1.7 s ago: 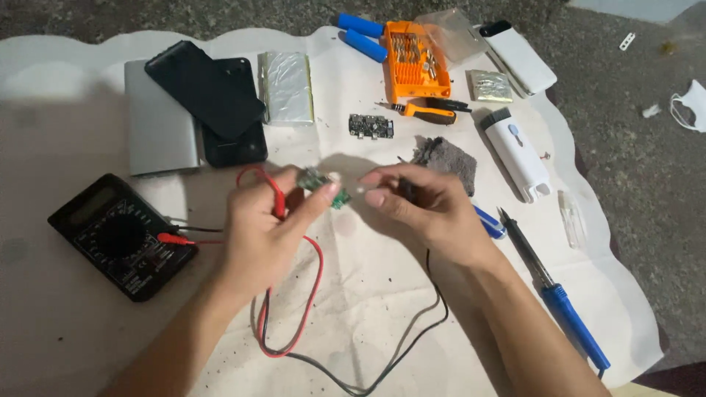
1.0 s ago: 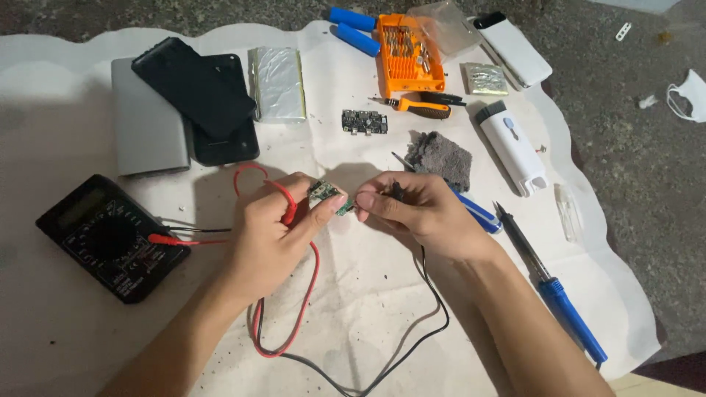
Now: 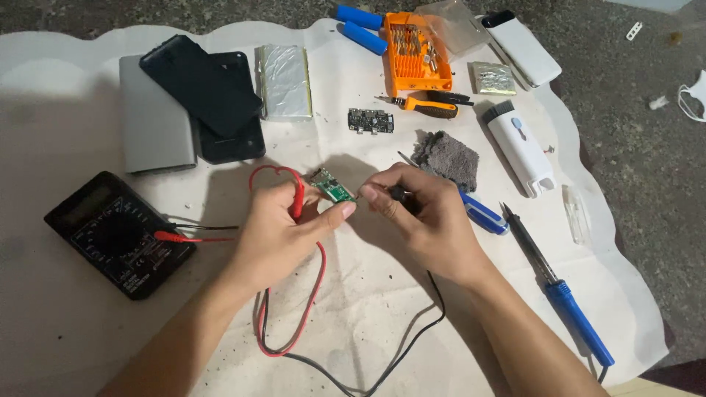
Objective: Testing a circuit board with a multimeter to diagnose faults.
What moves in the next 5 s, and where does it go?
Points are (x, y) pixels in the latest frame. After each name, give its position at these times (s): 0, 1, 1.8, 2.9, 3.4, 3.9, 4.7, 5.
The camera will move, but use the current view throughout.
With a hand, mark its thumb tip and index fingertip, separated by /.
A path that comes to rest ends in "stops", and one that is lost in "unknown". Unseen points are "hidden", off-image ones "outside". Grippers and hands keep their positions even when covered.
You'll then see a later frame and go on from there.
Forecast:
small green circuit board: (333, 187) (335, 189) (331, 194) (331, 198) (340, 205) (335, 200) (332, 199) (327, 189)
red multimeter probe: (298, 198) (303, 200) (303, 207) (303, 214) (320, 221) (308, 211) (298, 209) (296, 203)
black multimeter probe: (402, 196) (406, 204) (410, 188) (398, 198) (398, 206) (401, 206) (389, 210) (389, 204)
left hand: (351, 205)/(329, 218) (348, 213)/(338, 220) (346, 201)/(336, 198) (338, 210)/(319, 211) (345, 209)/(340, 201) (339, 215)/(326, 203) (339, 224)/(327, 226) (337, 215)/(320, 223)
right hand: (364, 191)/(362, 195) (361, 210)/(365, 204) (371, 192)/(369, 192) (354, 208)/(358, 207) (355, 206)/(361, 203) (365, 207)/(358, 206) (356, 210)/(358, 221) (360, 206)/(360, 219)

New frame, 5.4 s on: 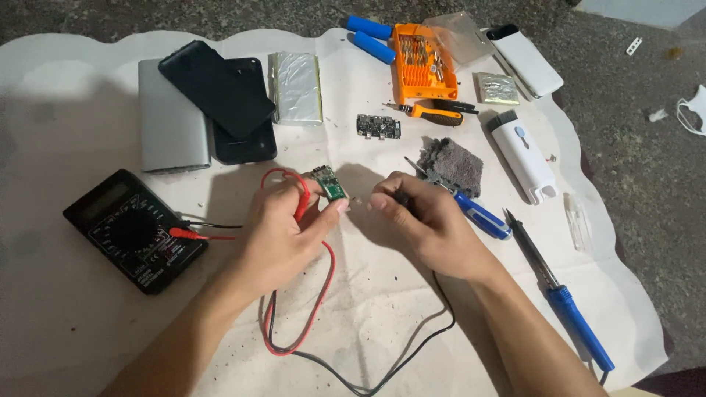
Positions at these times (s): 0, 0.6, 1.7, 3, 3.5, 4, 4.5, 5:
small green circuit board: (330, 185) (347, 203) (343, 198) (342, 199) (345, 200) (344, 197) (351, 200) (341, 190)
red multimeter probe: (302, 202) (322, 213) (311, 209) (308, 213) (311, 213) (315, 215) (316, 216) (306, 205)
black multimeter probe: (402, 198) (406, 209) (408, 206) (426, 213) (410, 211) (418, 203) (415, 201) (420, 209)
left hand: (341, 204)/(325, 202) (353, 215)/(338, 212) (353, 218)/(342, 221) (354, 223)/(345, 231) (345, 219)/(343, 218) (350, 217)/(336, 217) (358, 227)/(353, 232) (347, 213)/(347, 216)
right hand: (376, 202)/(373, 210) (366, 213)/(366, 212) (366, 219)/(367, 217) (380, 226)/(372, 205) (373, 221)/(372, 225) (375, 225)/(372, 217) (376, 216)/(379, 213) (381, 234)/(384, 231)

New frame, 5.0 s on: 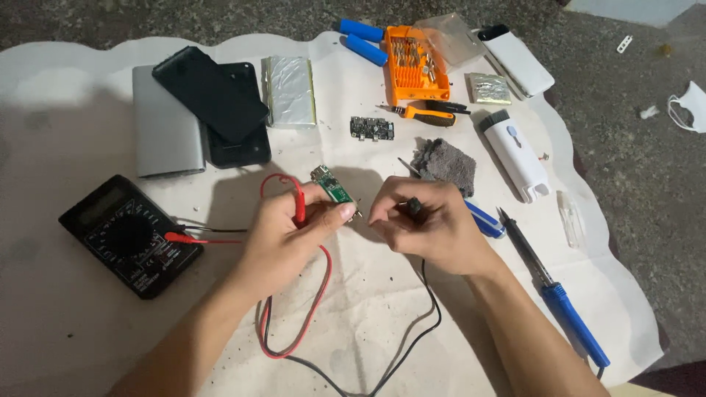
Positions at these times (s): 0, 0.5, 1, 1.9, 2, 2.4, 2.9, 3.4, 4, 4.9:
small green circuit board: (334, 190) (311, 169) (342, 184) (357, 207) stops
red multimeter probe: (299, 205) (274, 187) (284, 199) (307, 193) (306, 193) (308, 195) stops
black multimeter probe: (411, 207) (431, 184) (403, 208) (418, 194) (422, 178) (402, 184) (406, 192) (417, 195) (434, 159) (400, 182)
left hand: (340, 212)/(341, 216) (306, 177)/(318, 180) (338, 199)/(338, 188) (313, 176)/(330, 180) (310, 175)/(327, 186) (314, 176)/(327, 191) (321, 180)/(330, 200) (326, 184)/(332, 201) (321, 179)/(330, 189) (314, 181)/(324, 190)
right hand: (374, 233)/(376, 230) (393, 189)/(393, 187) (362, 211)/(358, 216) (387, 202)/(380, 180) (430, 171)/(402, 160) (415, 155)/(378, 188) (377, 162)/(369, 198) (374, 190)/(372, 187) (405, 160)/(380, 168) (369, 202)/(371, 198)

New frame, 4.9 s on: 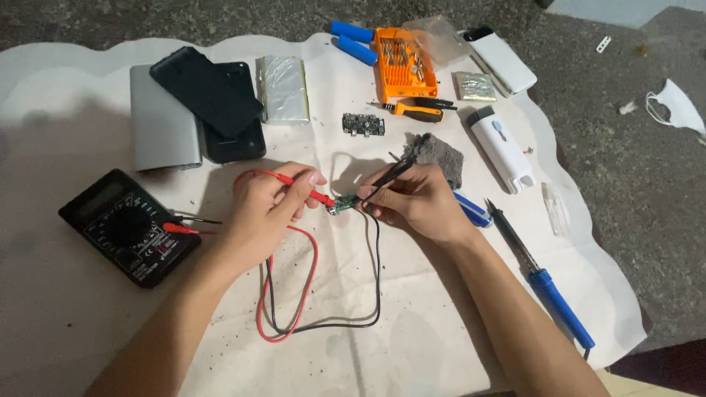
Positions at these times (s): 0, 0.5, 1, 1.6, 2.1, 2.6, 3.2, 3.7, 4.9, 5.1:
black multimeter probe: (390, 176) (399, 190) (397, 192) (399, 191) (405, 188) (399, 195) (392, 198) (419, 171) (406, 190) (402, 187)
left hand: (308, 176)/(318, 186) (309, 175)/(319, 195) (312, 184)/(323, 198) (305, 179)/(320, 199) (312, 183)/(322, 202) (316, 184)/(322, 205) (313, 180)/(315, 204) (302, 179)/(307, 199) (313, 181)/(315, 200) (322, 188)/(320, 206)
right hand: (361, 196)/(363, 192) (361, 203)/(363, 198) (364, 214)/(361, 201) (364, 211)/(360, 198) (366, 205)/(364, 198) (361, 214)/(359, 207) (359, 214)/(357, 208) (393, 176)/(388, 167) (390, 180)/(380, 199) (386, 179)/(375, 196)

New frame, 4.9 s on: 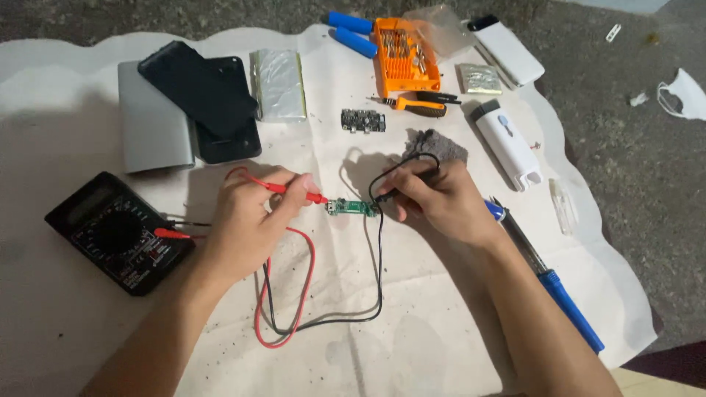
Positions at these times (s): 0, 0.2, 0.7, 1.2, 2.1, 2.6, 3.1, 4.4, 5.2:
red multimeter probe: (297, 193) (303, 197) (304, 201) (303, 209) (307, 200) stops
black multimeter probe: (406, 185) (401, 182) (401, 182) (396, 183) (397, 180) (392, 180) (402, 176) (411, 193) (415, 195)
left hand: (308, 177)/(311, 197) (318, 185)/(316, 204) (320, 189)/(314, 208) (328, 194)/(320, 209) (332, 189)/(318, 204) (330, 191)/(318, 204) (327, 189)/(316, 203) (323, 196)/(325, 195) (319, 193)/(319, 195)
right hand: (389, 175)/(379, 195) (385, 174)/(374, 192) (383, 170)/(371, 189) (376, 171)/(369, 190) (382, 164)/(372, 180) (379, 161)/(369, 185) (385, 156)/(376, 177) (391, 208)/(404, 209) (387, 220)/(396, 207)

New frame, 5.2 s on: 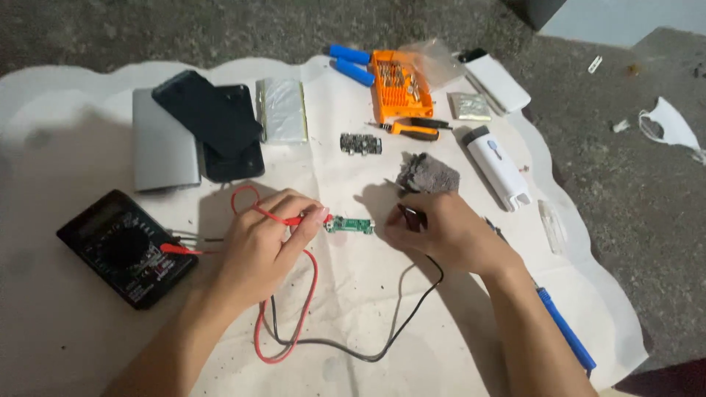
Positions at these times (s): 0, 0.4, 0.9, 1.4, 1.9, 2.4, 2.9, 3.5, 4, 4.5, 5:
black multimeter probe: (411, 216) (408, 213) (407, 206) (413, 199) (412, 196) (412, 194) (403, 203) (407, 203) (409, 197) stops
right hand: (385, 239)/(394, 227) (388, 235)/(397, 226) (393, 220)/(388, 206) (398, 200)/(391, 192) (392, 198)/(391, 203) (394, 196)/(391, 195) (383, 205)/(379, 202) (389, 207)/(391, 204) (394, 204)/(395, 202) (393, 195)/(386, 193) (390, 194)/(392, 190)

